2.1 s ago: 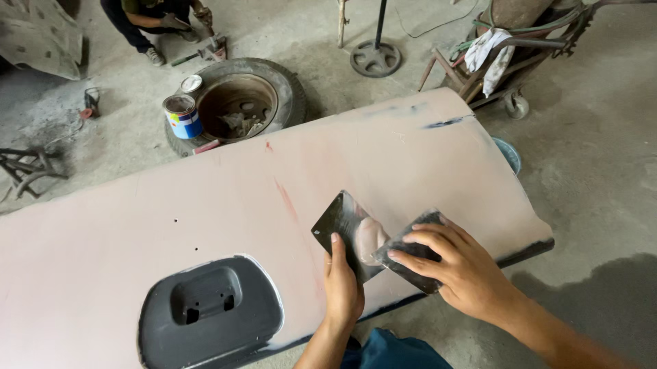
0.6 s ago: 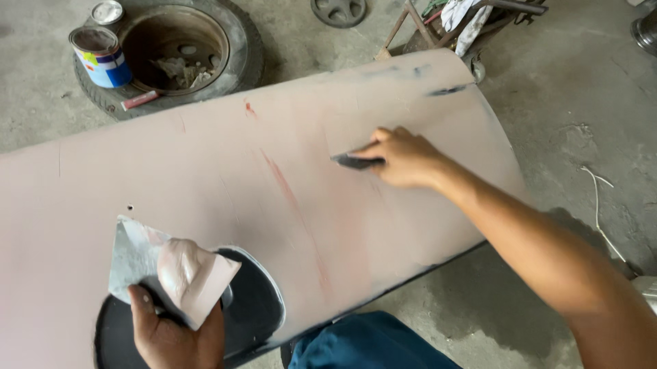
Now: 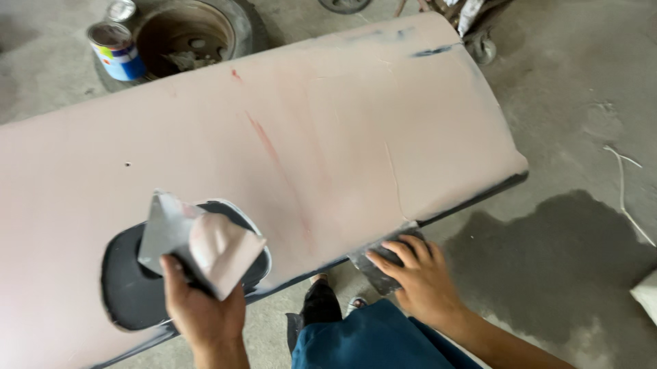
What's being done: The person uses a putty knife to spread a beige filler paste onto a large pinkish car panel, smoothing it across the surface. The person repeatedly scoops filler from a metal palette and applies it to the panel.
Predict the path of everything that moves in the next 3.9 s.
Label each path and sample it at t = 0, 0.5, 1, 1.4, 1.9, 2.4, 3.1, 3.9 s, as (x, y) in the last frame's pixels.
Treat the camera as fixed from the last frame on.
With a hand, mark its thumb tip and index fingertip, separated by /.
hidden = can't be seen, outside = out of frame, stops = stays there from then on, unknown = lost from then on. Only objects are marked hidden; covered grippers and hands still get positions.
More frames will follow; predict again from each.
metal palette with filler: (200, 244) (288, 216) (191, 236) (188, 235) (203, 250) (195, 255) (212, 242) (364, 235)
dark putty knife: (388, 258) (353, 249) (308, 84) (329, 157) (385, 263) (305, 87) (336, 212) (446, 277)
left hand: (163, 262)/(186, 229) (251, 229)/(271, 206) (150, 257)/(179, 225) (148, 259)/(173, 226) (163, 272)/(187, 235) (152, 278)/(179, 245) (172, 264)/(200, 230) (333, 239)/(360, 222)
right hand: (398, 290)/(367, 255) (379, 265)/(331, 254) (322, 92)/(308, 85) (355, 167)/(327, 156) (398, 288)/(363, 256) (314, 94)/(303, 86) (349, 236)/(325, 207) (465, 301)/(429, 268)

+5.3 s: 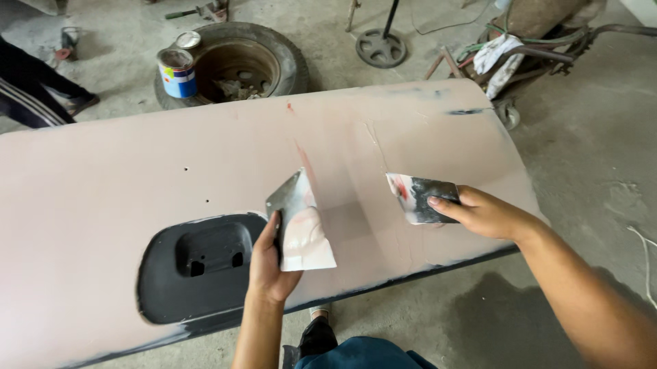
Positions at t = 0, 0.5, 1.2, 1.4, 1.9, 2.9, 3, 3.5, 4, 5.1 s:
metal palette with filler: (300, 225) (318, 221) (343, 187) (305, 184) (231, 220) (223, 238) (229, 247) (229, 290) (206, 304) (224, 314)
dark putty knife: (423, 199) (407, 260) (424, 201) (434, 178) (331, 147) (332, 196) (347, 229) (372, 276) (320, 121) (364, 303)
left hand: (275, 216)/(300, 209) (295, 210)/(321, 203) (328, 165)/(344, 166) (284, 169)/(309, 170) (201, 214)/(231, 199) (192, 238)/(220, 218) (198, 245)/(228, 224) (195, 289)/(223, 266) (171, 306)/(202, 279) (190, 317)/(216, 290)
right hand: (433, 202)/(420, 200) (418, 237)/(391, 246) (441, 180)/(419, 197) (444, 165)/(419, 166) (344, 156)/(329, 146) (348, 213)/(329, 195) (359, 252)/(333, 223) (377, 306)/(350, 268) (328, 130)/(324, 122) (370, 332)/(343, 293)

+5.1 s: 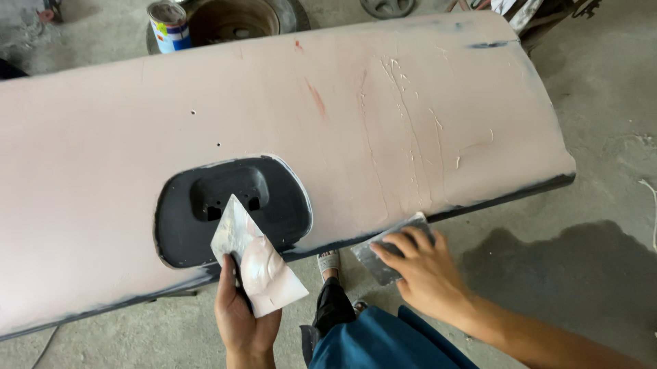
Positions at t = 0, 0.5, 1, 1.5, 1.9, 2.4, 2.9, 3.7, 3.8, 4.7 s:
metal palette with filler: (254, 259) (239, 259) (242, 250) (256, 262) (251, 256) (246, 235) (265, 239) (268, 237) (258, 238) (275, 229)
dark putty knife: (392, 249) (349, 72) (343, 125) (383, 253) (407, 106) (378, 62) (399, 192) (437, 98) (423, 79) (430, 190)
left hand: (221, 261)/(244, 237) (205, 257)/(235, 235) (210, 253)/(236, 226) (224, 265)/(249, 240) (222, 250)/(251, 230) (216, 229)/(244, 214) (237, 233)/(263, 215) (241, 228)/(269, 213) (232, 227)/(260, 213) (251, 219)/(274, 206)
right hand: (398, 278)/(370, 240) (358, 81)/(350, 73) (356, 139)/(344, 124) (391, 284)/(365, 247) (415, 121)/(404, 103) (386, 75)/(375, 67) (412, 218)/(379, 192) (444, 114)/(434, 95) (432, 88)/(423, 74) (442, 215)/(413, 189)

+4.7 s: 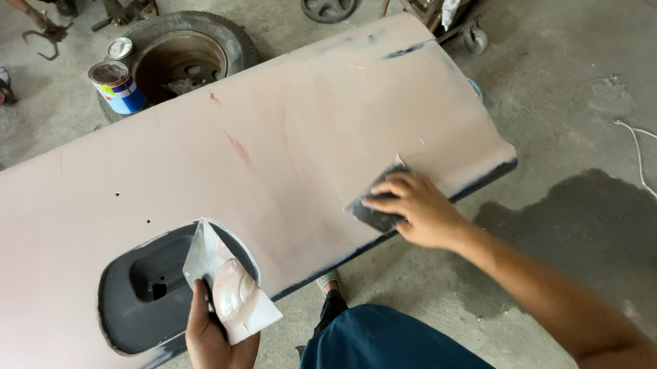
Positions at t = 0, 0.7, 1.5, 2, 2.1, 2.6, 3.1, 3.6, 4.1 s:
metal palette with filler: (226, 285) (237, 285) (210, 279) (226, 287) (229, 288) (246, 275) (221, 281) (216, 278) (227, 291)
dark putty knife: (380, 200) (395, 170) (321, 98) (374, 211) (383, 230) (403, 234) (334, 96) (320, 115) (379, 234)
left hand: (196, 284)/(223, 260) (206, 283)/(238, 258) (179, 279)/(211, 255) (196, 287)/(224, 264) (200, 288)/(226, 266) (213, 279)/(241, 252) (188, 283)/(219, 255) (183, 284)/(213, 258) (193, 300)/(221, 270)
right hand: (398, 222)/(363, 204) (411, 193)/(384, 166) (334, 105)/(318, 99) (391, 232)/(356, 215) (398, 253)/(363, 233) (414, 257)/(384, 233) (345, 108)/(333, 96) (335, 125)/(318, 116) (392, 257)/(358, 237)

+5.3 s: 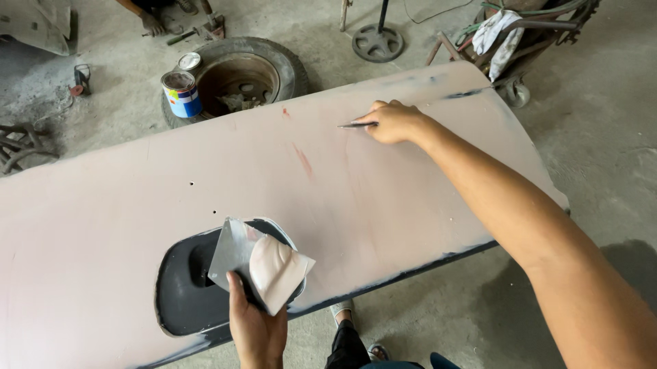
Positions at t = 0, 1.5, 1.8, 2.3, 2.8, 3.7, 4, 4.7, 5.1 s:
metal palette with filler: (259, 266) (230, 298) (236, 286) (247, 293) (251, 288) (251, 276) (262, 283) (268, 275) (245, 274)
dark putty knife: (358, 125) (344, 115) (345, 161) (392, 281) (412, 156) (398, 189) (425, 257) (425, 175) (410, 109)
left hand: (228, 276)/(254, 254) (197, 311)/(221, 283) (201, 302)/(227, 276) (214, 312)/(237, 284) (219, 299)/(243, 273) (222, 287)/(244, 263) (232, 294)/(254, 268) (240, 281)/(260, 257) (215, 275)/(237, 254)
right hand: (370, 130)/(354, 125) (361, 123)/(349, 117) (358, 172)/(345, 161) (408, 309)/(376, 277) (426, 172)/(413, 156) (419, 201)/(389, 189) (441, 280)/(405, 259) (438, 194)/(421, 172) (417, 115)/(410, 105)

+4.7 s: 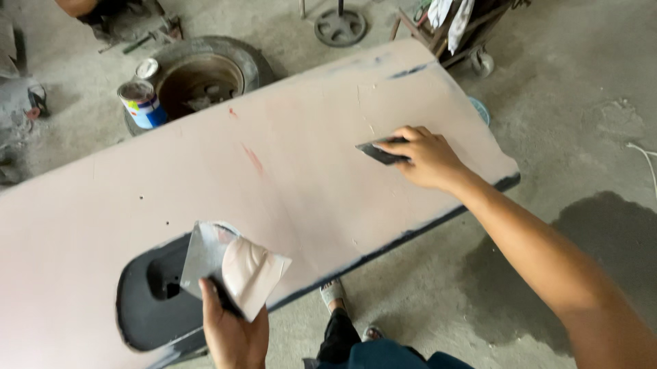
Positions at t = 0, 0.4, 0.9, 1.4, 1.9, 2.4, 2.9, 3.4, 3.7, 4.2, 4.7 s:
metal palette with filler: (232, 270) (211, 272) (216, 257) (238, 260) (246, 259) (215, 267) (224, 252) (242, 263) (262, 267) (356, 249) (437, 226)
dark putty knife: (384, 151) (365, 85) (361, 111) (413, 229) (414, 174) (364, 69) (353, 118) (403, 220) (419, 247) (502, 201) (526, 199)
left hand: (201, 280)/(223, 254) (178, 277)/(203, 253) (184, 267)/(208, 243) (207, 269)/(228, 246) (215, 270)/(237, 246) (181, 275)/(208, 255) (193, 261)/(217, 240) (213, 271)/(237, 246) (232, 279)/(252, 253) (330, 242)/(353, 235) (413, 208)/(440, 217)
right hand: (398, 167)/(379, 148) (373, 91)/(366, 81) (375, 124)/(358, 114) (428, 248)/(396, 233) (429, 196)/(406, 171) (380, 76)/(370, 69) (368, 126)/(351, 119) (421, 242)/(386, 224) (436, 272)/(403, 252) (525, 193)/(502, 181) (550, 196)/(534, 182)

